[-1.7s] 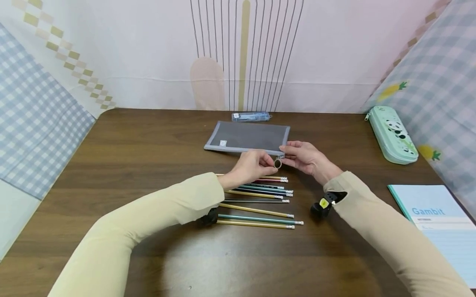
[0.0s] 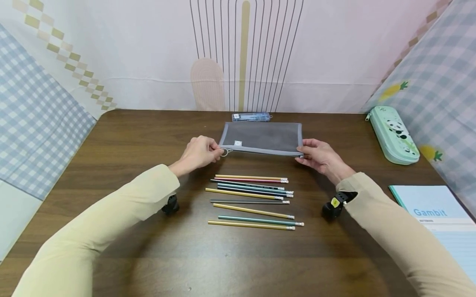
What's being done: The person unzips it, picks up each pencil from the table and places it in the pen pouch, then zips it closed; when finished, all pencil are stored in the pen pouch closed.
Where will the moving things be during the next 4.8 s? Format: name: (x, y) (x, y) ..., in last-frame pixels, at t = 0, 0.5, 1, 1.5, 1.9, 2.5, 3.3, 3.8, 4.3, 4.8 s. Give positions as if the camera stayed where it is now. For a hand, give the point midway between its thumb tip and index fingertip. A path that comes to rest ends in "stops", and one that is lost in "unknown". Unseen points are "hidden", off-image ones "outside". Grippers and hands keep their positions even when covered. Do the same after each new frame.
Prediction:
gray mesh zipper pouch: (262, 138) (264, 137) (264, 138) (265, 139) (267, 138) (269, 139) (266, 142) stops
left hand: (223, 153) (221, 153) (220, 153) (218, 153) (217, 153) (220, 158) (230, 141) (235, 147) (234, 150) (237, 138)
right hand: (299, 146) (302, 145) (302, 145) (303, 145) (305, 145) (306, 144) (305, 144) (295, 154) (283, 155) (283, 151)

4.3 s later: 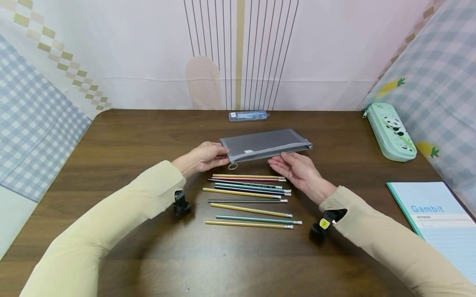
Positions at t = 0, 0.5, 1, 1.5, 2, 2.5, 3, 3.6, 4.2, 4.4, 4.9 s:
gray mesh zipper pouch: (265, 144) (266, 143) (263, 139) (251, 147) (231, 149) (200, 159) (194, 159) stops
yellow pencil: (249, 176) (249, 176) (249, 176) (249, 176) (249, 176) (251, 180) (252, 180) (260, 161) (225, 160) (217, 161) hidden
left hand: (231, 149) (234, 137) (260, 148) (251, 141) (232, 140) (204, 150) stops
right hand: (281, 153) (280, 150) (274, 145) (265, 148) (259, 161) (260, 178) (262, 181) (265, 167) (227, 163) (219, 162) (215, 159)

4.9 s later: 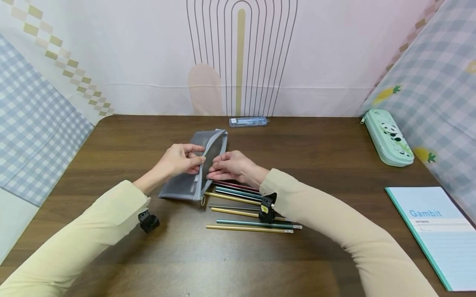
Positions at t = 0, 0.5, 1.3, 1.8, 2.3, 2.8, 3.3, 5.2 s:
red pencil: (244, 188) (244, 188) (250, 189) (259, 164) (226, 167) hidden hidden hidden
dark green patterned pencil: (245, 191) (245, 191) (245, 191) (245, 191) (245, 191) (245, 191) (245, 191) (235, 170)
right hand: (215, 163) (250, 180) (260, 190) (262, 170) (227, 171) (216, 166) (250, 180) (236, 171)

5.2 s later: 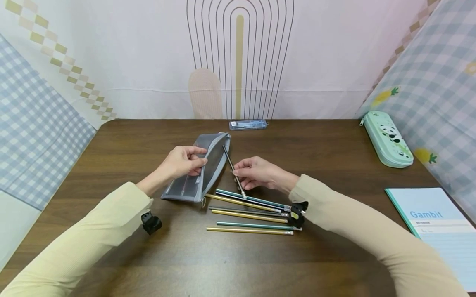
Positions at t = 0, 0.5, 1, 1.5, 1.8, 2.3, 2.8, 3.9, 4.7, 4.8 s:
dark green patterned pencil: (234, 172) (215, 168) hidden hidden hidden hidden hidden hidden hidden hidden
teal pencil: (254, 199) (254, 199) (254, 199) (254, 199) (254, 199) (253, 198) (256, 179) (226, 173) hidden hidden
right hand: (235, 173) (216, 167) (222, 171) (255, 192) (256, 197) (257, 199) (258, 182) (226, 171) (216, 169) (221, 170)

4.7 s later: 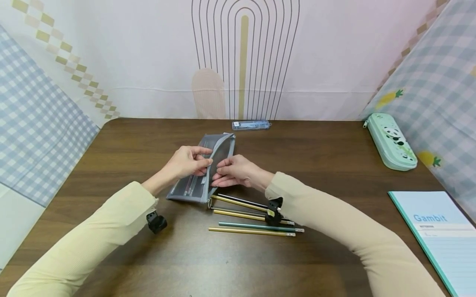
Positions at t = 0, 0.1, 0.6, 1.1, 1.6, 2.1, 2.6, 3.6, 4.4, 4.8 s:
dark blue pencil: (254, 203) (254, 203) (254, 203) (254, 203) (256, 204) (260, 201) (262, 178) (220, 166) hidden hidden
right hand: (218, 170) (224, 170) (256, 198) (259, 203) (261, 204) (265, 201) (266, 182) (222, 164) (243, 186) (250, 203)

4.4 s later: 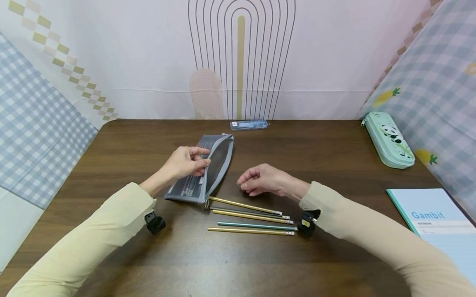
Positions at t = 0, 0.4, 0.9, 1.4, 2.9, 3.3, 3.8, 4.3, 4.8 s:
yellow pencil: (245, 205) (245, 205) (245, 205) (249, 201) (215, 168) hidden hidden hidden hidden
right hand: (242, 186) (249, 203) (251, 204) (259, 201) (219, 169) (236, 181) (253, 207) (253, 211) (258, 209)

